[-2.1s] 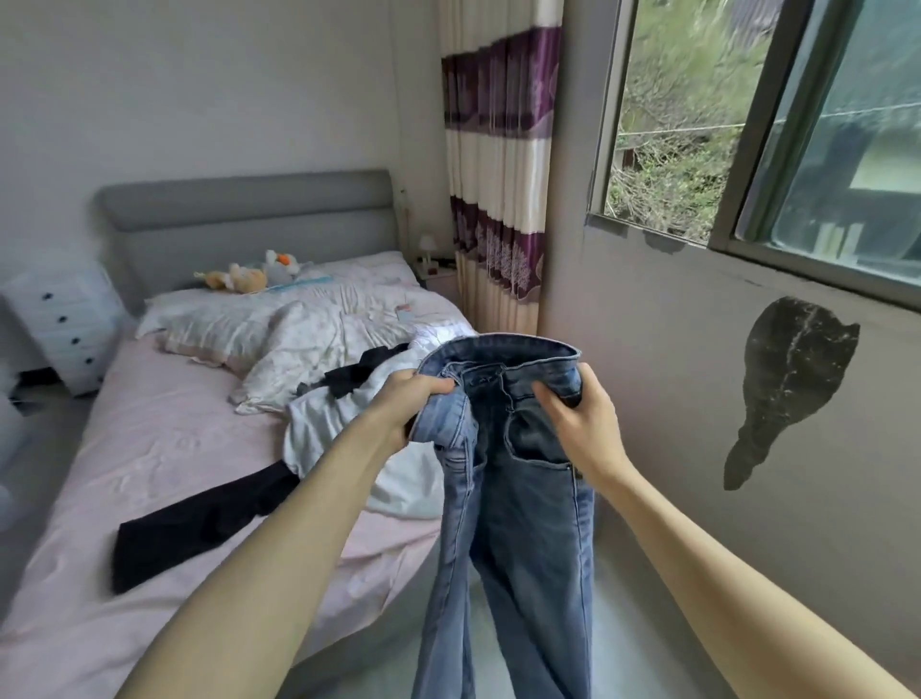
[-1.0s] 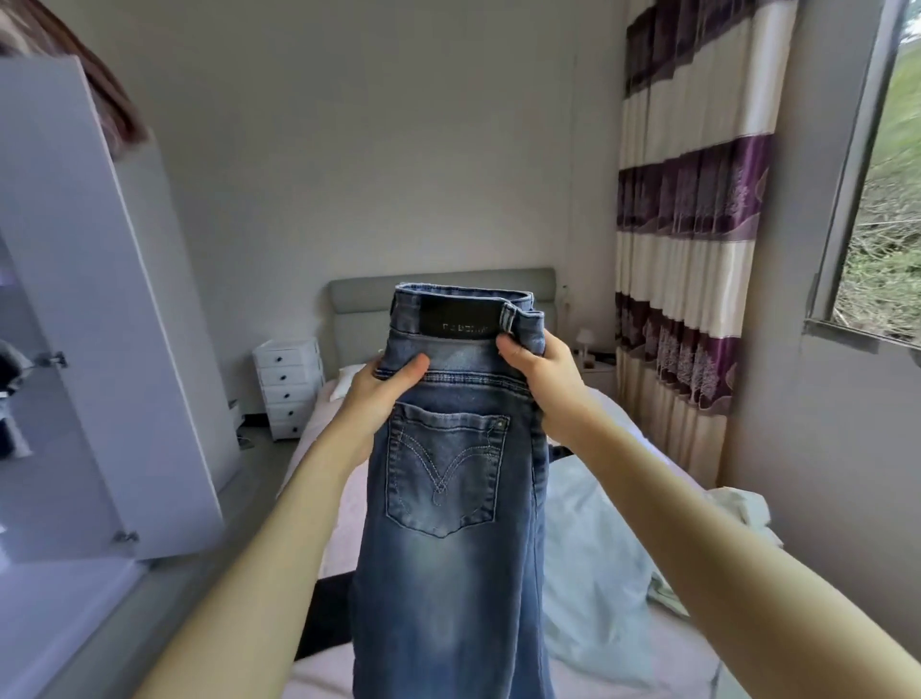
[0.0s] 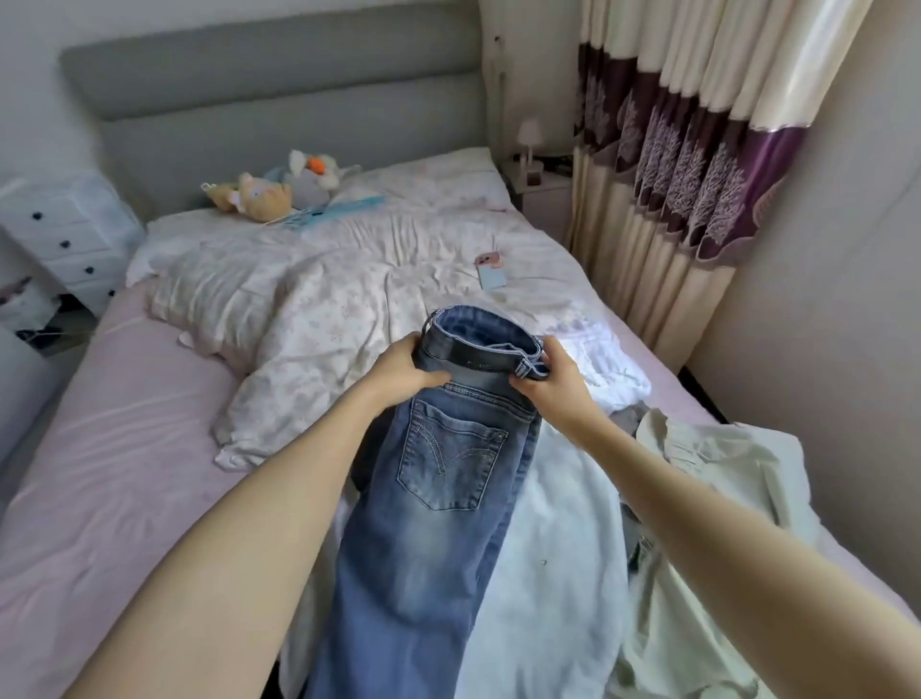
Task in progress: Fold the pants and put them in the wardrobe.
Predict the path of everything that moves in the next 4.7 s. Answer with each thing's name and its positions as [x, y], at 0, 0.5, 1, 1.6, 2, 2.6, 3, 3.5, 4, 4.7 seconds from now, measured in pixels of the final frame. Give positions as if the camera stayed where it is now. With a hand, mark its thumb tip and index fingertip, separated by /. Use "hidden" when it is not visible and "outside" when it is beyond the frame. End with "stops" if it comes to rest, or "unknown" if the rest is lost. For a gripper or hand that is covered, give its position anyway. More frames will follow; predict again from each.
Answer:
blue jeans: [429, 519] [400, 595] [389, 617] [383, 548] [364, 610] [372, 645] [377, 624] [402, 525] [408, 608] [405, 596]
left hand: [450, 378]/[438, 347] [382, 500]/[413, 471] [403, 542]/[389, 505] [399, 524]/[393, 462] [312, 502]/[322, 517] [384, 545]/[367, 504] [385, 541]/[381, 521] [392, 442]/[383, 413] [340, 648]/[356, 631] [395, 529]/[393, 502]
right hand: [512, 378]/[515, 351] [476, 561]/[470, 534] [466, 498]/[485, 457] [437, 408]/[446, 393] [419, 591]/[414, 560] [443, 573]/[487, 513] [440, 555]/[453, 524] [480, 460]/[485, 440] [443, 683]/[442, 666] [451, 532]/[465, 507]

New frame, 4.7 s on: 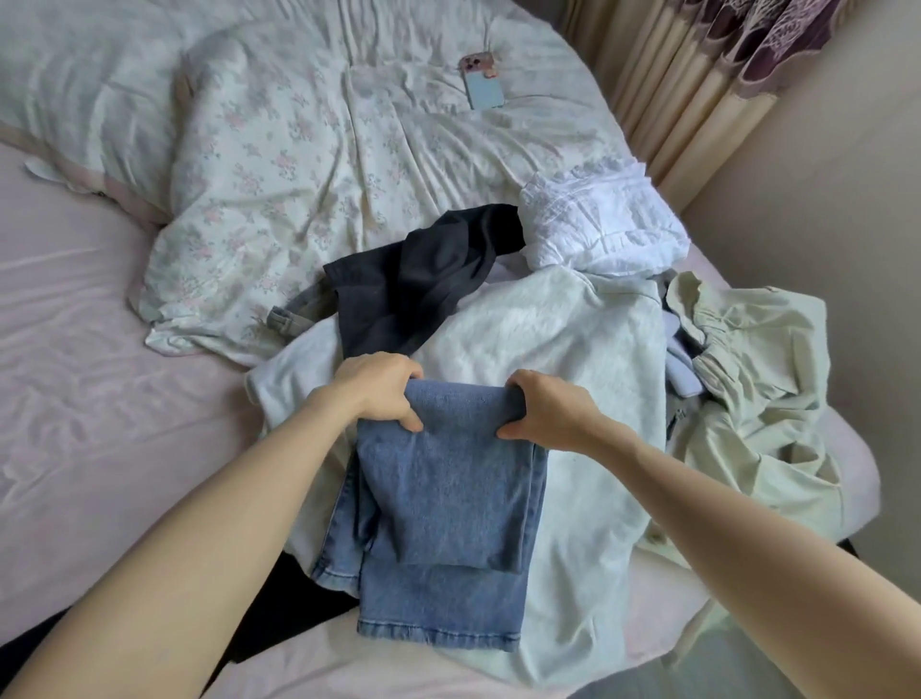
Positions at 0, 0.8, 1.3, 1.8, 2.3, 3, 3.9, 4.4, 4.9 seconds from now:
blue jeans: [449, 497] [437, 527] [441, 538] outside hidden hidden hidden hidden hidden
left hand: [425, 426]/[417, 394] [413, 567]/[403, 527] [417, 507]/[377, 463] outside/[210, 697] unknown
right hand: [496, 426]/[508, 396] [489, 599]/[491, 561] [476, 506]/[493, 483] outside/[386, 642] unknown

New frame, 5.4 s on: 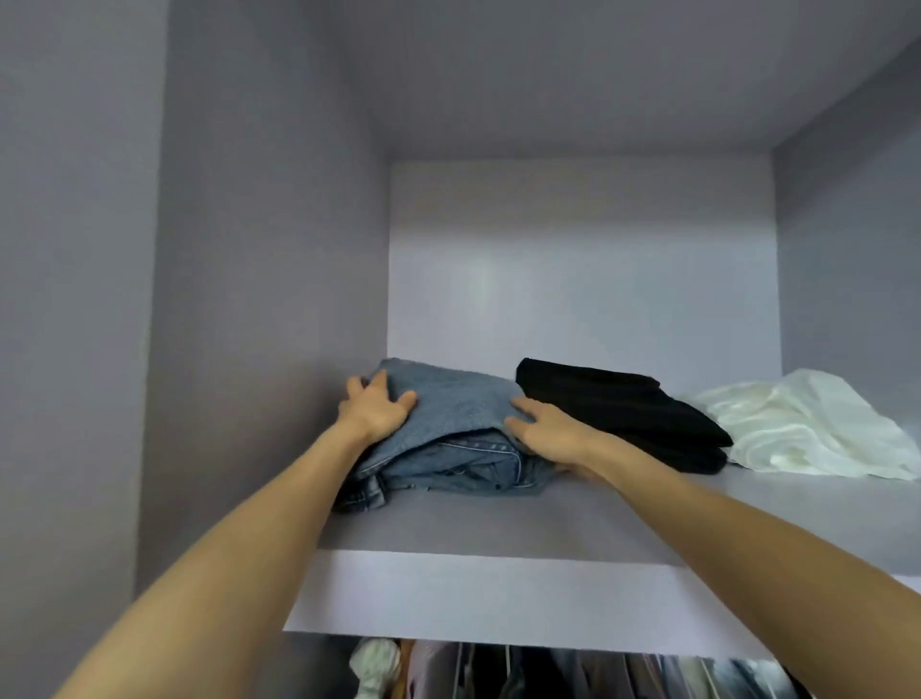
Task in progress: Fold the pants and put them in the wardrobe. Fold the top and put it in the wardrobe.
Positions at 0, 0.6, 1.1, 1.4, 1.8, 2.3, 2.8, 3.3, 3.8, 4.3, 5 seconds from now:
blue jeans: [446, 429] [438, 444] [439, 416] [442, 422] [479, 478] hidden hidden hidden hidden hidden hidden
left hand: [409, 389]/[389, 375] [416, 463]/[422, 410] [417, 461]/[413, 413] [407, 442]/[399, 429] [411, 579]/[408, 535] unknown
right hand: [506, 412]/[508, 400] [470, 466]/[443, 442] [456, 454]/[444, 430] [480, 443]/[476, 453] [558, 573]/[518, 545] unknown

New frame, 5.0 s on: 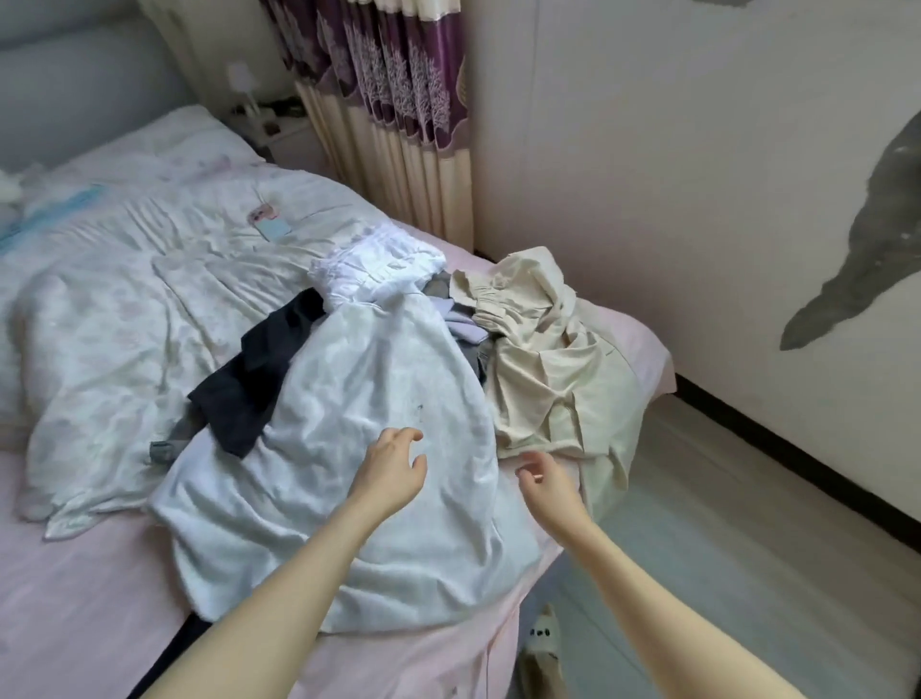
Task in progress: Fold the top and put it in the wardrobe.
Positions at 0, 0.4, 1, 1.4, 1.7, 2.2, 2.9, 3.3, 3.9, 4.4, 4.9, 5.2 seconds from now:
light grey hoodie with dog print: [360, 461] [360, 461] [373, 515] [342, 526] [290, 637] outside outside outside [296, 636] [258, 652] [214, 662] [231, 685]
left hand: [418, 452]/[418, 432] [410, 323]/[396, 292] [380, 391]/[377, 391] [259, 569]/[263, 571] outside outside [204, 652]/[208, 655] [225, 595]/[182, 584] [163, 593]/[169, 556] [39, 597]/[67, 568] outside [64, 656]/outside
right hand: [525, 472]/[517, 454] [450, 360]/[451, 352] [437, 423]/[437, 419] [350, 572]/[336, 541] outside outside [286, 594]/[292, 564] [306, 607]/[325, 635] [142, 388]/[158, 378] [240, 488]/[254, 459] [33, 529]/[35, 532] [104, 592]/[89, 566]

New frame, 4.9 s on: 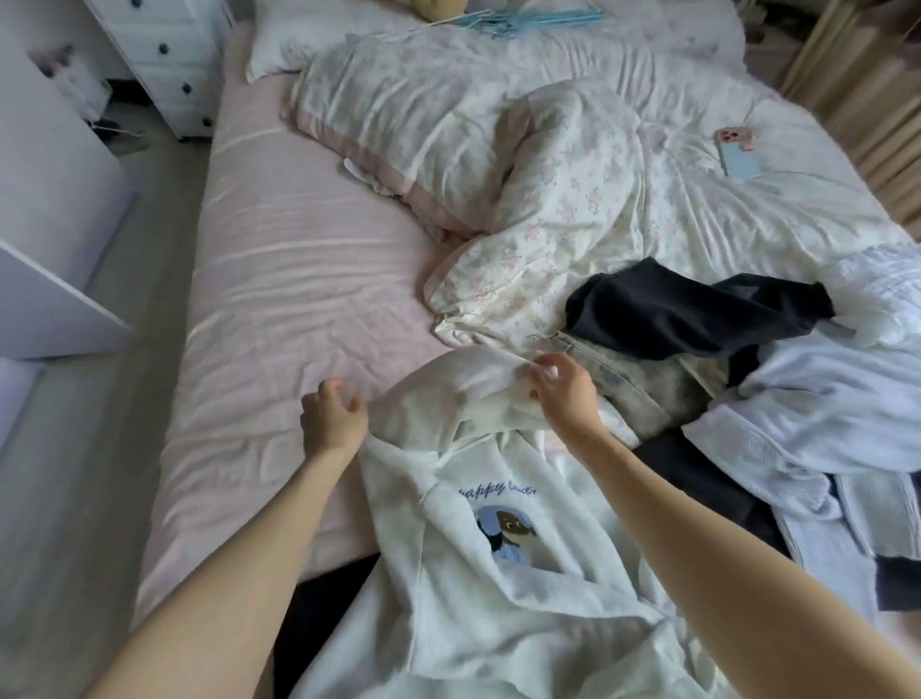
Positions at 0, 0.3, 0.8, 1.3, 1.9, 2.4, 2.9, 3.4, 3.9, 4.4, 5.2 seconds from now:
light grey hoodie with dog print: [504, 555] [494, 579] [503, 635] [426, 660] [462, 587] [461, 448] [453, 460] [449, 435] [448, 513] [446, 660] [460, 678]
left hand: [354, 399]/[338, 387] [459, 476]/[391, 480] [364, 514]/[362, 506] [155, 470]/[165, 466] [447, 478]/[424, 404] [407, 286]/[388, 283] [397, 317]/[365, 314] [387, 282]/[384, 272] [363, 408]/[377, 406] [359, 661]/[374, 663] [470, 680]/[470, 629]
right hand: [528, 362]/[525, 365] [521, 455]/[512, 416] [542, 611]/[546, 598] [245, 580]/[244, 553] [559, 445]/[592, 439] [559, 268]/[554, 260] [498, 319]/[510, 303] [508, 278]/[498, 273] [534, 410]/[521, 394] [564, 668]/[553, 668] [604, 695]/[611, 644]

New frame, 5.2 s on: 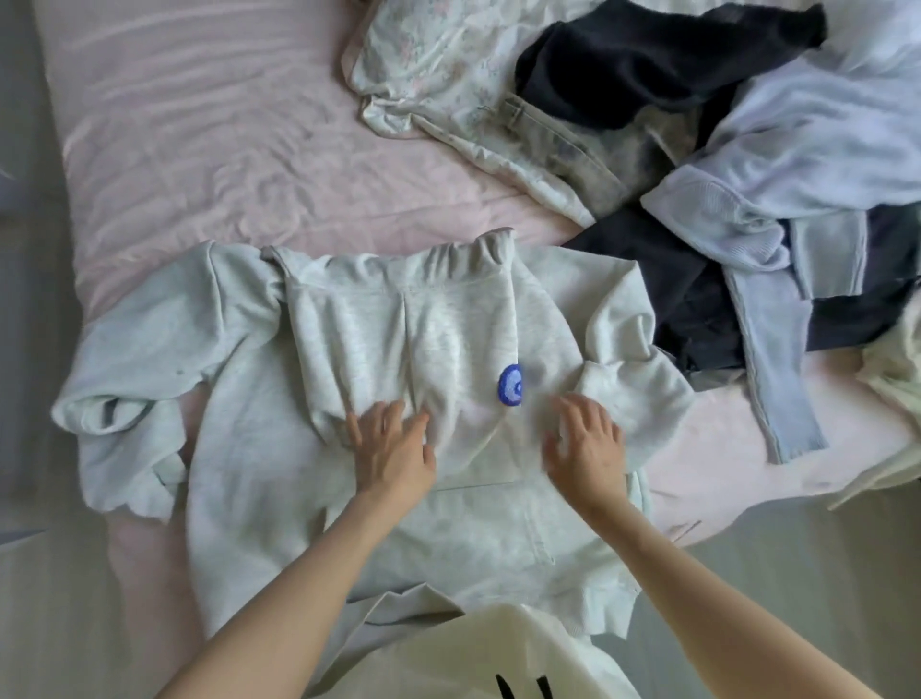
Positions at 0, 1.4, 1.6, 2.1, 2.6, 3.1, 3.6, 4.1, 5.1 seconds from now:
light grey hoodie with dog print: [417, 440] [645, 356] [710, 305] [777, 308] [459, 406] [388, 414] [265, 437] [351, 439] [345, 481]
left hand: [427, 440]/[425, 405] [781, 219]/[769, 216] [906, 157]/[887, 161] [814, 115]/[814, 146] [287, 211]/[336, 239] [138, 430]/[103, 430] outside [120, 449]/[131, 447] [200, 397]/[172, 307]
right hand: [549, 435]/[556, 397] [864, 281]/[847, 292] outside outside [335, 370]/[326, 310] [290, 396]/[293, 359] [102, 382]/[124, 368] [184, 452]/[192, 433] [368, 398]/[361, 417]

